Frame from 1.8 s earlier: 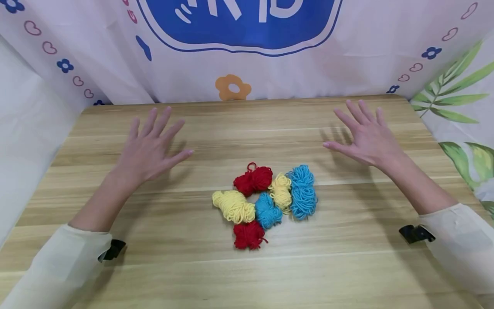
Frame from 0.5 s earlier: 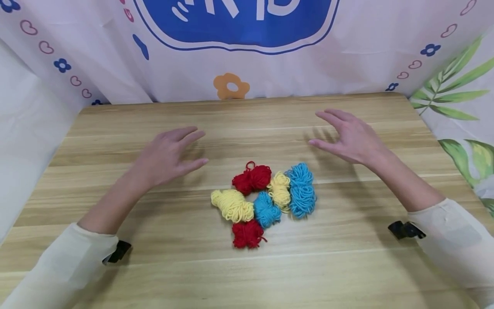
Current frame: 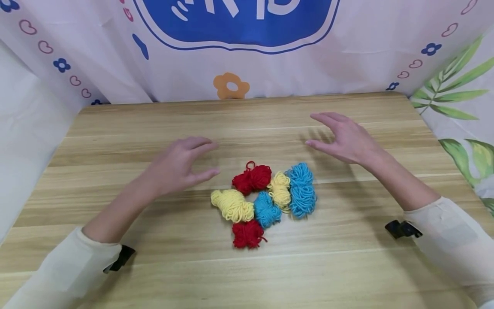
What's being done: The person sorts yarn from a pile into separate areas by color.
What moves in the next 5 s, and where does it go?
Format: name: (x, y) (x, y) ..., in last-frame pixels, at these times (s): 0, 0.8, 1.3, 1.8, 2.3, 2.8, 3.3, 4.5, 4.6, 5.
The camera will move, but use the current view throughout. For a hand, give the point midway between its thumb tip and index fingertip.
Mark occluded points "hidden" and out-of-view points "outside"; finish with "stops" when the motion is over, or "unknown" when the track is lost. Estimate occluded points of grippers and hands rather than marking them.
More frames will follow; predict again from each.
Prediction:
left hand: (214, 160) (239, 193) (252, 212) (259, 230) (261, 240) (259, 244) (256, 246) (251, 241) stops
right hand: (302, 129) (293, 136) (291, 137) (291, 138) (289, 139) (286, 140) (279, 144) (263, 157) stops

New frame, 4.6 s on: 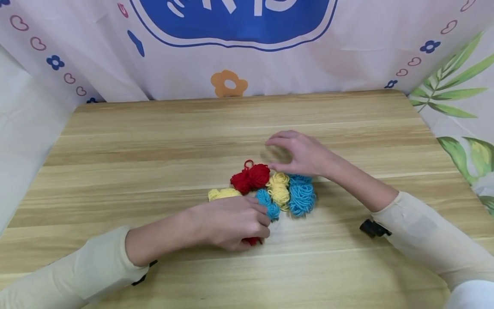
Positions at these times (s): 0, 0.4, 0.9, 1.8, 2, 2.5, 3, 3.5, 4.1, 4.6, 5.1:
small red yarn bundle: (251, 241) (248, 238) (247, 235) (246, 234) (246, 234) (247, 230) (248, 225) (247, 216) (248, 207) stops
left hand: (249, 241) (245, 240) (245, 235) (244, 238) (244, 237) (247, 237) (252, 230) (251, 226) (249, 213) (249, 206) (245, 203)
right hand: (261, 156) (261, 156) (257, 158) (254, 159) stops

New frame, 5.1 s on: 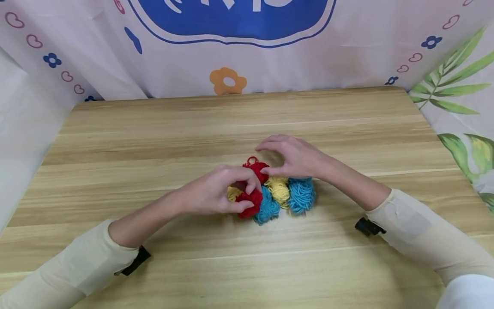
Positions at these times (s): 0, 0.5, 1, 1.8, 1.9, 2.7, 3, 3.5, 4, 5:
small red yarn bundle: (249, 203) (249, 205) (247, 201) (235, 185) (232, 181) (219, 169) (213, 163) (201, 154) (190, 146) (170, 139)
large red yarn bundle: (255, 171) (255, 171) (255, 171) (255, 171) (255, 171) (255, 171) (255, 171) (255, 171) (255, 171) (242, 178)
left hand: (244, 202) (245, 203) (247, 195) (230, 176) (227, 174) (212, 159) (205, 152) (193, 143) (180, 137) (160, 130)
right hand: (252, 161) (252, 161) (252, 162) (249, 166) (249, 167) (248, 172) (247, 172) (246, 174) stops

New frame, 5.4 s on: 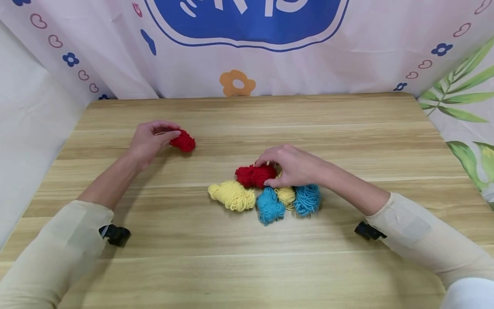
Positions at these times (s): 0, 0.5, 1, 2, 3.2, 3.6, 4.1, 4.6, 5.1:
small red yarn bundle: (182, 142) (184, 146) (182, 148) stops
large red yarn bundle: (256, 176) (257, 177) (258, 176) (256, 173) (251, 165) (250, 164) (246, 161) (245, 160) (242, 158)
left hand: (174, 130) (175, 135) (174, 135) (175, 143) (170, 141) (168, 139) stops
right hand: (254, 177) (255, 176) (258, 174) (257, 170) (252, 163) (251, 161) (248, 159) (246, 158) (243, 156)

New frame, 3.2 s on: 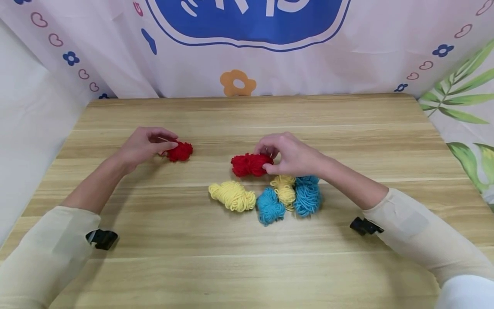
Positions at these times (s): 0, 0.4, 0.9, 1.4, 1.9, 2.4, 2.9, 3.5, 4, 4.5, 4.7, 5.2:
large red yarn bundle: (252, 165) (250, 164) (247, 161) (245, 160) (242, 158) (239, 155) (235, 155) (230, 154) (224, 153) (220, 151) stops
left hand: (171, 141) (168, 139) (166, 138) (167, 138) (166, 138) (166, 139) (168, 141) (167, 143) (168, 146) (170, 149) (171, 151) (172, 153)
right hand: (253, 163) (251, 161) (248, 159) (246, 158) (243, 156) (240, 153) (237, 153) (231, 153) (225, 150) (221, 148) stops

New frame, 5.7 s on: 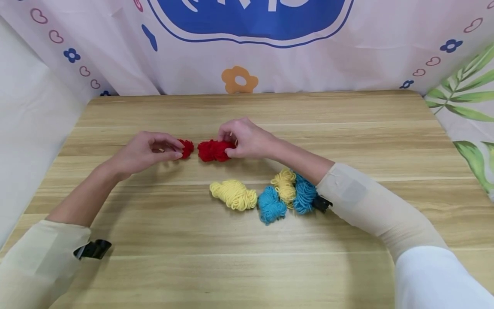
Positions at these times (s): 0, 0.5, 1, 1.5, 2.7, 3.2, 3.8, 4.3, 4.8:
left hand: (175, 153) (177, 154) (178, 159) (181, 163) (186, 167) (190, 167) (197, 171) (202, 173) (209, 177)
right hand: (218, 147) (214, 145) (210, 144) (209, 145) (209, 148) (213, 147) (221, 148) (225, 147) (230, 147)

